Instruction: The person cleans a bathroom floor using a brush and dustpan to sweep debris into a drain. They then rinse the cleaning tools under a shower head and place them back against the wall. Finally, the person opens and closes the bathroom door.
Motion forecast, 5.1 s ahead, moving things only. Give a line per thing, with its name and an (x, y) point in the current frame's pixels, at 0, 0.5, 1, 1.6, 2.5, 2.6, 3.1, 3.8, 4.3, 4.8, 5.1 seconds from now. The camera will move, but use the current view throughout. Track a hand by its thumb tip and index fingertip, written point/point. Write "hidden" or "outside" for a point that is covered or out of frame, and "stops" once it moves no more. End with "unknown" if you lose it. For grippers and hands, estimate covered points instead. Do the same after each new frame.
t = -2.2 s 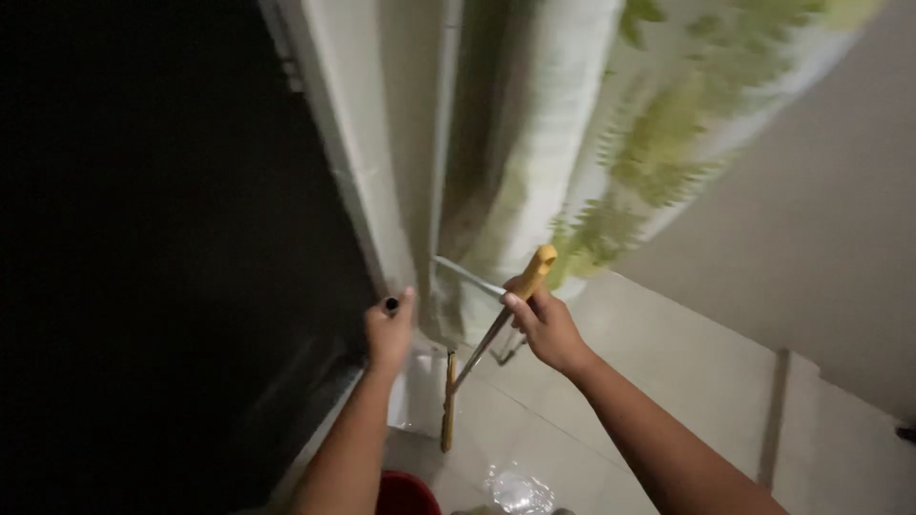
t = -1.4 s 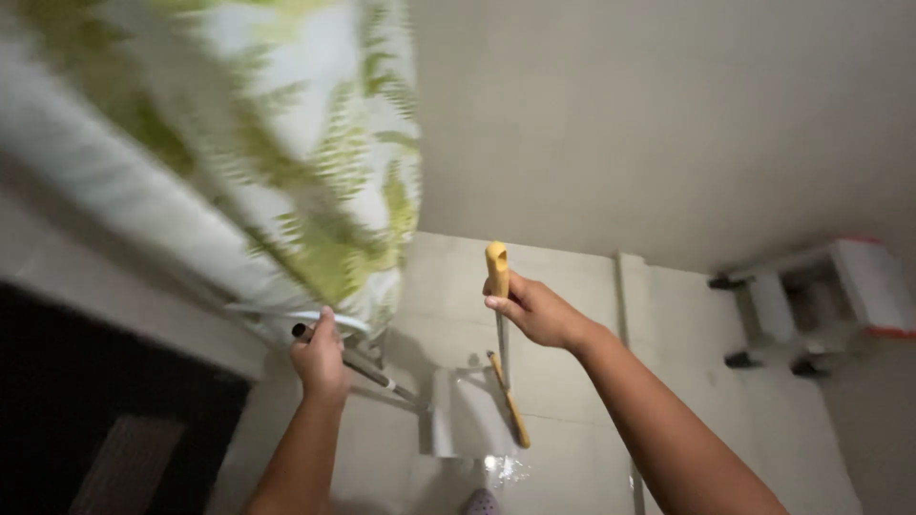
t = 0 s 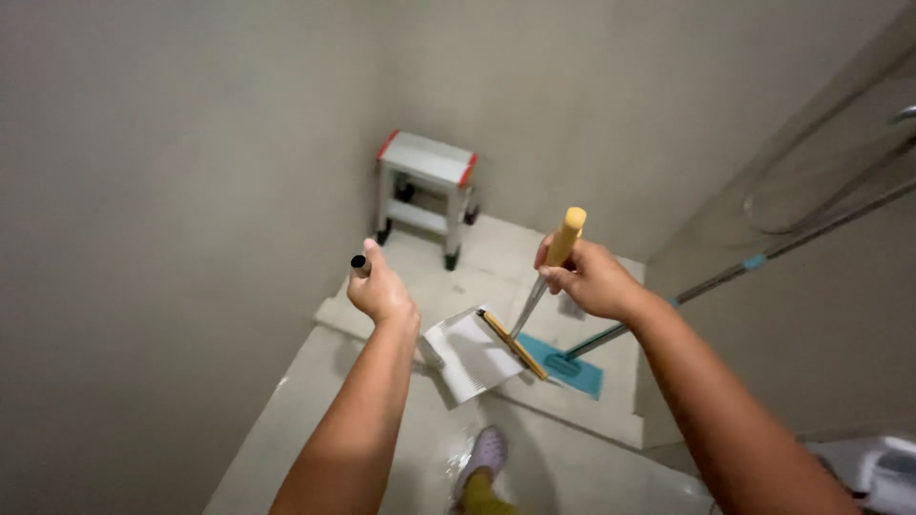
yellow-handled broom: (531, 303) (564, 227) (581, 222) (576, 211) (523, 196) (514, 193) (480, 206) (453, 217) (437, 226) (464, 211) (487, 233)
white long-handled dustpan: (467, 355) (500, 271) (523, 235) (492, 218) (438, 216) (431, 209) (407, 211) (398, 231) (391, 239) (395, 246) (400, 246)
left hand: (367, 242)/(381, 260) (503, 170)/(499, 183) (593, 155)/(581, 151) (519, 148)/(510, 149) (411, 145)/(406, 149) (406, 144)/(404, 149) (405, 154)/(398, 166) (405, 167)/(400, 170) (405, 185)/(398, 183) (399, 197)/(394, 189) (407, 203)/(403, 200)
right hand: (542, 272)/(543, 267) (575, 202)/(576, 200) (597, 216)/(598, 211) (599, 201)/(599, 198) (544, 174)/(545, 175) (528, 176)/(532, 174) (474, 212)/(475, 202) (452, 225)/(445, 215) (433, 239)/(431, 233) (469, 220)/(467, 213) (497, 238)/(496, 242)

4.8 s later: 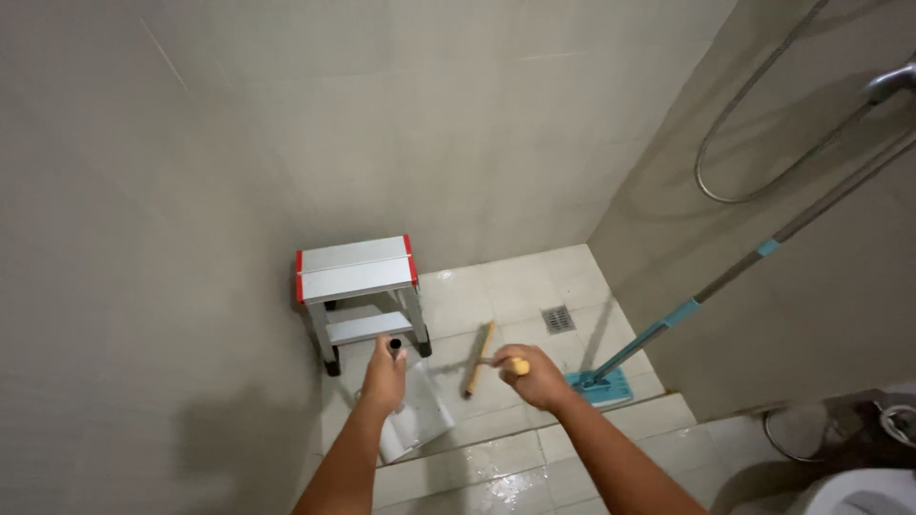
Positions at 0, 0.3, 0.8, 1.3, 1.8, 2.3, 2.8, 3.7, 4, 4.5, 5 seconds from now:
yellow-handled broom: (491, 362) (518, 366) (503, 384) (472, 420) (498, 413) (467, 422) (496, 420) (521, 395) (600, 374) (628, 346) (575, 334)
white long-handled dustpan: (414, 415) (421, 415) (425, 421) (426, 415) (414, 426) (408, 423) (411, 421) (423, 404) (469, 395) (522, 355) (530, 315)
left hand: (402, 351)/(392, 339) (415, 357)/(407, 352) (433, 346)/(423, 335) (427, 354)/(419, 343) (432, 347)/(427, 332) (421, 351)/(415, 329) (440, 340)/(437, 323) (429, 308)/(425, 298) (460, 299)/(456, 290) (504, 288)/(501, 280) (517, 274)/(516, 267)
right hand: (501, 373)/(496, 364) (532, 369)/(531, 374) (504, 409)/(495, 406) (494, 441)/(488, 450) (498, 455)/(500, 457) (495, 442)/(494, 450) (489, 477)/(493, 471) (541, 423)/(536, 429) (614, 398)/(618, 396) (636, 374)/(636, 374) (542, 368)/(545, 360)

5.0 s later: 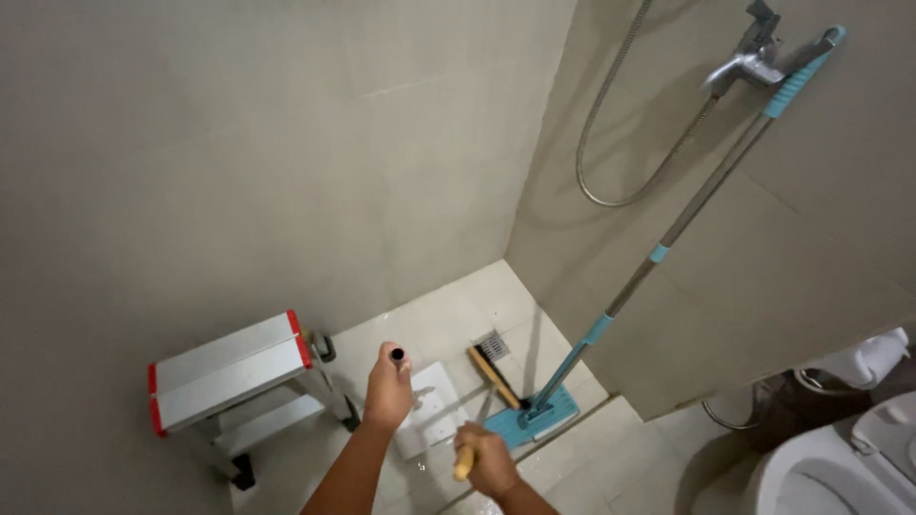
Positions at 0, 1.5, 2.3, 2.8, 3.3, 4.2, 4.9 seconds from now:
yellow-handled broom: (485, 406) (439, 347) (498, 384) (467, 380) (417, 352) (498, 391) (475, 418)
white long-handled dustpan: (428, 408) (398, 413) (405, 419) (395, 428) (379, 438) (397, 442) (392, 457)
left hand: (404, 363)/(401, 356) (350, 369)/(341, 360) (365, 377)/(359, 370) (362, 378)/(354, 370) (335, 390)/(333, 387) (379, 389)/(368, 381) (383, 392)/(372, 380)
right hand: (460, 456)/(460, 448) (446, 376)/(446, 369) (525, 396)/(525, 390) (478, 392)/(475, 388) (430, 374)/(430, 386) (509, 461)/(507, 457) (492, 451)/(495, 459)

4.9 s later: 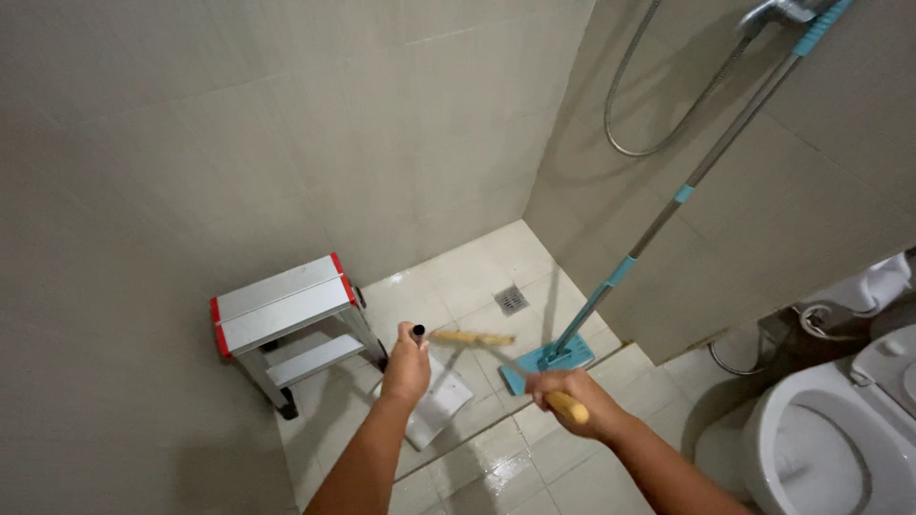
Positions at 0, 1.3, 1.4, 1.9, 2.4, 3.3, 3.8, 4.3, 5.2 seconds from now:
yellow-handled broom: (515, 366) (509, 424) (505, 429) (526, 389) (502, 399) (486, 400) (632, 485) outside outside
white long-handled dustpan: (432, 402) (441, 420) (434, 430) (437, 436) (431, 432) (415, 422) (473, 470) outside outside
left hand: (424, 342)/(414, 330) (445, 353)/(436, 337) (442, 352)/(431, 335) (441, 360)/(428, 342) (433, 357)/(424, 341) (376, 362)/(377, 376) (407, 350)/(400, 363) (654, 408)/(641, 440) outside
right hand: (532, 397)/(534, 405) (522, 473)/(522, 473) (522, 457)/(526, 465) (521, 434)/(525, 439) (516, 418)/(521, 432) (522, 422)/(520, 420) (670, 497)/(679, 488) outside outside

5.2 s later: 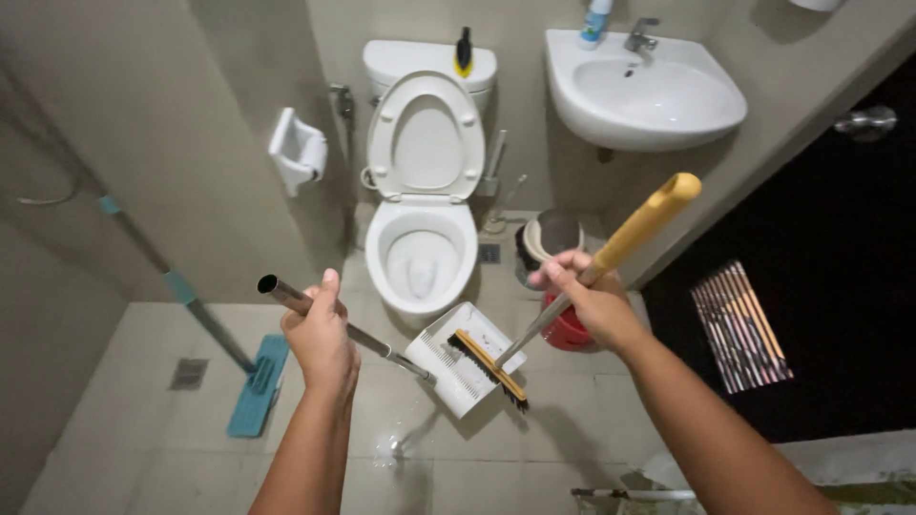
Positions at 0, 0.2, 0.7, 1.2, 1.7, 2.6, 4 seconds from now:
yellow-handled broom: (551, 312) (574, 299) (572, 223) (583, 160) (623, 141) (628, 92) (697, 106)
white long-handled dustpan: (459, 362) (486, 333) (493, 253) (525, 184) (593, 156) (600, 114) (698, 129)
left hand: (328, 275)/(326, 307) (359, 253)/(359, 286) (388, 150)/(382, 175) (419, 103)/(415, 125) (507, 98)/(507, 121) (511, 76)/(514, 94) (632, 100)/(649, 126)
right hand: (552, 266)/(546, 276) (587, 245)/(588, 283) (588, 164)/(591, 200) (582, 109)/(586, 148) (613, 102)/(624, 135) (607, 75)/(625, 96) (678, 86)/(697, 98)

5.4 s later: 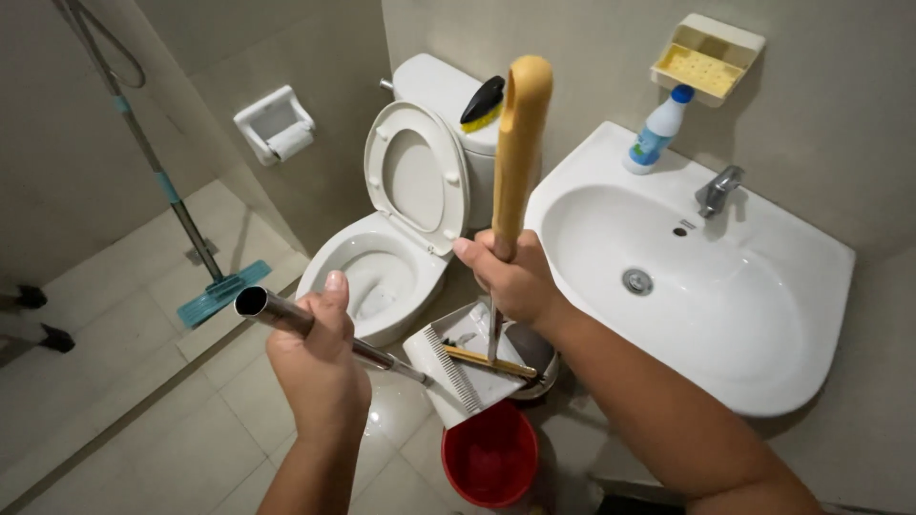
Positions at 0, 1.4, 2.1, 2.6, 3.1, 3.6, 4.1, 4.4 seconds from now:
yellow-handled broom: (498, 308) (454, 287) (451, 323) (449, 326) (410, 338) (416, 361) (444, 378) (502, 379)
white long-handled dustpan: (461, 369) (398, 367) (391, 369) (385, 370) (344, 357) (328, 368) (343, 384) (360, 376)
left hand: (332, 281)/(335, 341) (315, 272)/(311, 315) (307, 253)/(295, 292) (293, 244)/(276, 282) (279, 230)/(259, 261) (264, 240)/(243, 269) (263, 248)/(246, 276) (260, 249)/(237, 282)
right hand: (460, 245)/(494, 279) (423, 233)/(444, 266) (441, 248)/(457, 290) (446, 256)/(459, 300) (418, 274)/(426, 321) (444, 305)/(439, 354) (442, 341)/(448, 370) (512, 335)/(502, 380)

